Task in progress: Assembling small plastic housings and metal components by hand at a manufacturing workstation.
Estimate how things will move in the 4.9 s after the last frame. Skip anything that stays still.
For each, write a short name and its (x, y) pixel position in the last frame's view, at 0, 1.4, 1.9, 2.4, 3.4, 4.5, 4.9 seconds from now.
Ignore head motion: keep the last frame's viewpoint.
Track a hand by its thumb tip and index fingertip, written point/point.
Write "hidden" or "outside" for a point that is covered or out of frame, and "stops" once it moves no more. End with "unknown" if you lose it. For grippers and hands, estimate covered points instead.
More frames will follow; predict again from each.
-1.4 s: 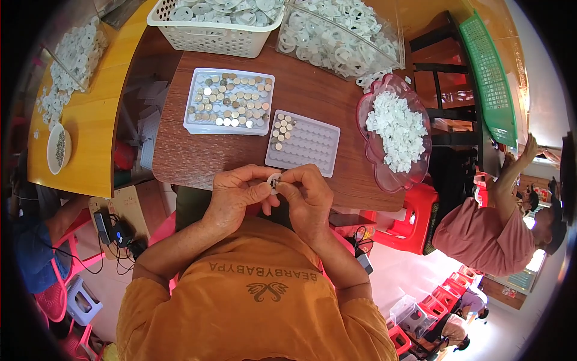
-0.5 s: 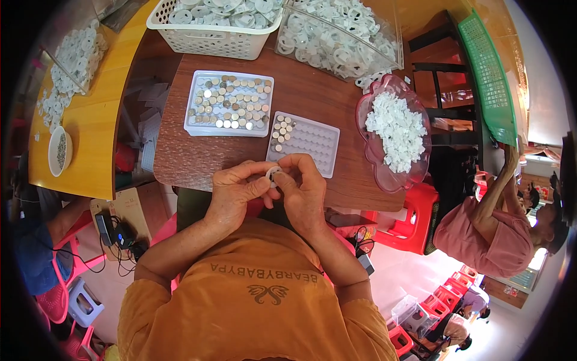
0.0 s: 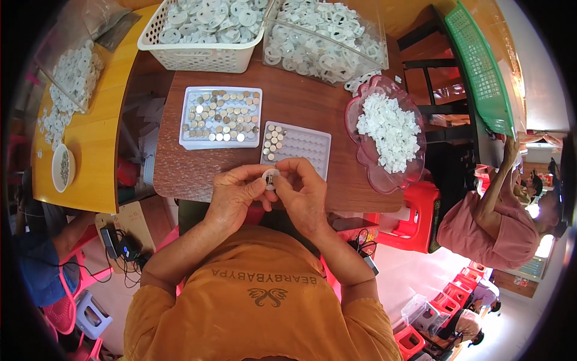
round white plastic housing: (270, 179) (265, 181) (265, 181) (264, 182) (275, 184) (276, 190) (275, 191)
small white plastic cover: hidden hidden hidden (382, 121) (284, 178) hidden hidden
left hand: (264, 179)/(273, 170) (256, 176)/(269, 171) (255, 176)/(268, 170) (255, 176)/(268, 170) (272, 193)/(278, 173) (274, 199)/(281, 178) (274, 198)/(283, 180)
right hand: (276, 177)/(280, 167) (368, 129)/(368, 122) (361, 121)/(362, 115) (379, 123)/(384, 122) (290, 181)/(287, 172) (286, 191)/(284, 183) (285, 190)/(283, 182)

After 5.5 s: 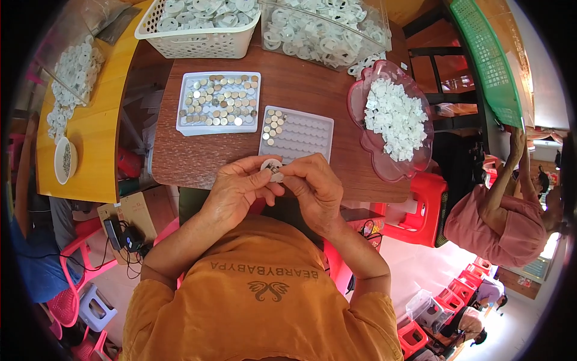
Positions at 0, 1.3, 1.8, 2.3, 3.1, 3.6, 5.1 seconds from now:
round white plastic housing: (271, 169) (281, 174) (282, 174) (283, 174) (281, 172) (280, 173) (271, 178)
small white plastic cover: (277, 177) (296, 173) hidden hidden hidden hidden hidden
left hand: (267, 170)/(278, 161) (277, 182)/(287, 162) (280, 187)/(288, 162) (282, 187)/(288, 162) (284, 184)/(288, 161) (280, 177)/(288, 163) (267, 172)/(277, 168)
right hand: (289, 177)/(288, 168) (302, 175)/(302, 167) (293, 177)/(291, 169) (293, 175)/(293, 170) (291, 178)/(289, 171) (295, 184)/(289, 164) (360, 148)/(321, 141)

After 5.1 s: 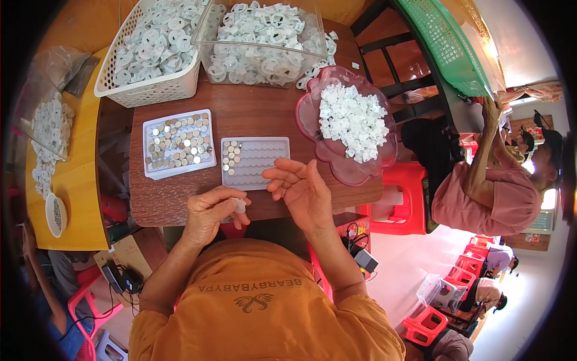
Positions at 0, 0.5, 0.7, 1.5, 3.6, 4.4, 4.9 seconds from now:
right hand: (317, 160)/(278, 162) (301, 169)/(278, 160) (289, 198)/(278, 161) (286, 203)/(278, 155) (301, 188)/(306, 201) (302, 188)/(309, 199) (302, 188)/(309, 198)

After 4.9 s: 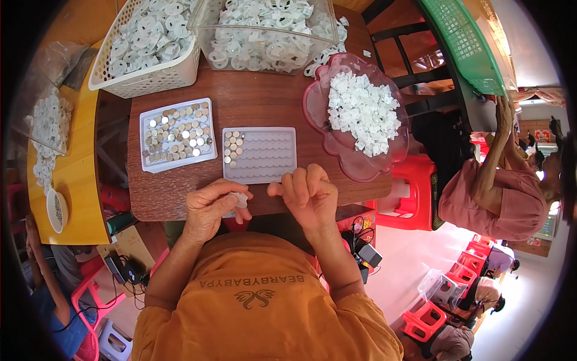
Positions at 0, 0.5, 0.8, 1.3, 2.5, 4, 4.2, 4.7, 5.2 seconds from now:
round white plastic housing: (239, 200) (240, 199) (240, 199) (235, 205) (279, 167) hidden hidden hidden hidden
round white plastic housing: hidden hidden hidden hidden hidden hidden (269, 37) (243, 182) (245, 203)
right hand: (309, 183)/(316, 194) (307, 182)/(315, 189) (308, 183)/(316, 188) (270, 202)/(267, 190) (296, 164)/(297, 161) (271, 9)/(276, 6) (277, 36)/(282, 35) (253, 182)/(258, 182) (249, 195)/(244, 189)

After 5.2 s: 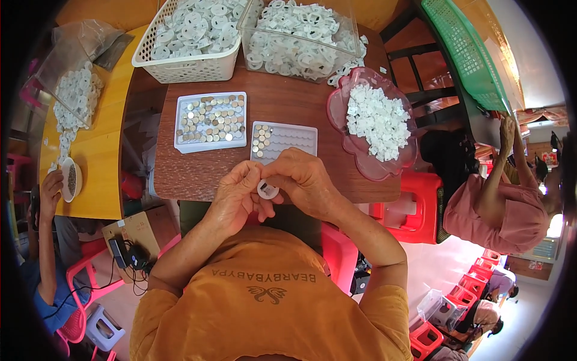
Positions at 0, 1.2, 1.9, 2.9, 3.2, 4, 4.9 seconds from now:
round white plastic housing: (268, 189) (255, 179) (266, 184) (271, 193) (271, 200) (272, 196) (270, 184)
silver button cell battery: hidden hidden (269, 186) (271, 196) (270, 202) (269, 198) hidden
left hand: (251, 166)/(267, 173) (242, 169)/(256, 168) (257, 180)/(269, 175) (262, 192)/(273, 185) (264, 201)/(273, 191) (264, 198)/(272, 188) (257, 182)/(272, 175)
right hand: (272, 182)/(269, 175) (283, 138)/(281, 134) (277, 187)/(280, 180) (281, 199)/(278, 191) (279, 203)/(277, 197) (275, 193)/(279, 189) (306, 169)/(307, 161)

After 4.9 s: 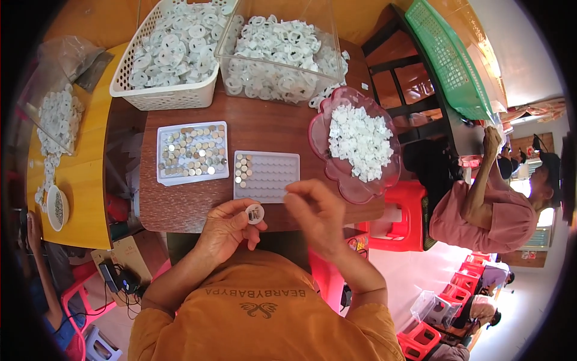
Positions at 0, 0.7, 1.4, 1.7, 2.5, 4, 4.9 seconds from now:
round white plastic housing: (254, 214) (258, 215) (267, 207) (272, 202) (266, 196) (265, 198) (266, 202)
left hand: (242, 214)/(256, 204) (250, 216)/(259, 206) (261, 210)/(270, 201) (267, 202)/(274, 193) (256, 195)/(271, 189) (252, 197)/(271, 191) (253, 199)/(271, 196)
right hand: (290, 199)/(290, 191) (351, 106)/(350, 100) (303, 48)/(302, 44) (298, 51)/(296, 50) (309, 54)/(309, 48) (304, 63)/(301, 62) (305, 57)/(300, 57)

